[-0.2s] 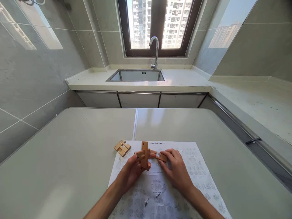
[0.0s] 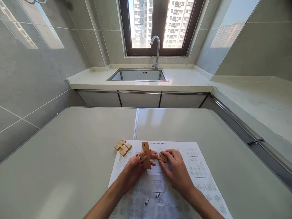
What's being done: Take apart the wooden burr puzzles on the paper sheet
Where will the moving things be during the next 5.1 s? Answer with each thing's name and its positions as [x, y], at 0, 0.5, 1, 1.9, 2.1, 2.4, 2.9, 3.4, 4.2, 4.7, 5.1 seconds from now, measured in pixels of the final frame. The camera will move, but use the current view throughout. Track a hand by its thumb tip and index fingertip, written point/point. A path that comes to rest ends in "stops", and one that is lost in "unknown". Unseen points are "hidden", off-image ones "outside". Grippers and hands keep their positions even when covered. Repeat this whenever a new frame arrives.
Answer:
slotted brown wooden puzzle slat: [146, 155] [147, 156] [155, 160] [161, 159] [164, 156] [161, 157] [161, 155] [160, 157] [177, 145] [166, 148] [165, 148]
notched brown wooden puzzle slat: [144, 156] [143, 156] [152, 166] [157, 168] [159, 168] [156, 168] [156, 166] [155, 166] [158, 170] [156, 169] [155, 168]
left hand: [138, 156]/[154, 155] [140, 155]/[154, 154] [153, 176]/[161, 162] [159, 184]/[162, 160] [159, 180]/[159, 163] [151, 177]/[150, 181] [149, 173]/[148, 180] [153, 170]/[148, 181] [155, 174]/[149, 186] [153, 166]/[150, 172] [151, 164]/[147, 165]
right hand: [161, 159]/[160, 154] [162, 161]/[162, 150] [157, 171]/[153, 157] [161, 165]/[157, 155] [164, 162]/[161, 153] [163, 163]/[158, 155] [165, 161]/[159, 150] [164, 163]/[156, 153] [174, 151]/[174, 140] [170, 152]/[165, 149] [169, 151]/[164, 148]

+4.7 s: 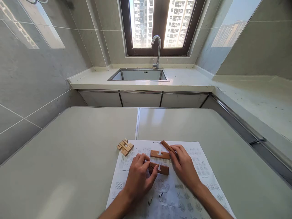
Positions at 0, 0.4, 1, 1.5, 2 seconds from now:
notched brown wooden puzzle slat: [160, 155] [160, 155] [159, 157] [159, 162] [161, 175]
slotted brown wooden puzzle slat: [168, 148] [167, 148] [163, 152] [160, 155] [163, 166]
notched brown wooden puzzle slat: [159, 168] [158, 167] [158, 168] [158, 169] [158, 184]
left hand: [156, 166]/[153, 172] [153, 163]/[149, 165] [153, 163]/[149, 164] [153, 165]/[154, 157] [167, 197]/[165, 164]
right hand: [172, 151]/[167, 149] [171, 150]/[166, 148] [169, 152]/[163, 149] [167, 154]/[161, 152] [166, 157]/[160, 152]

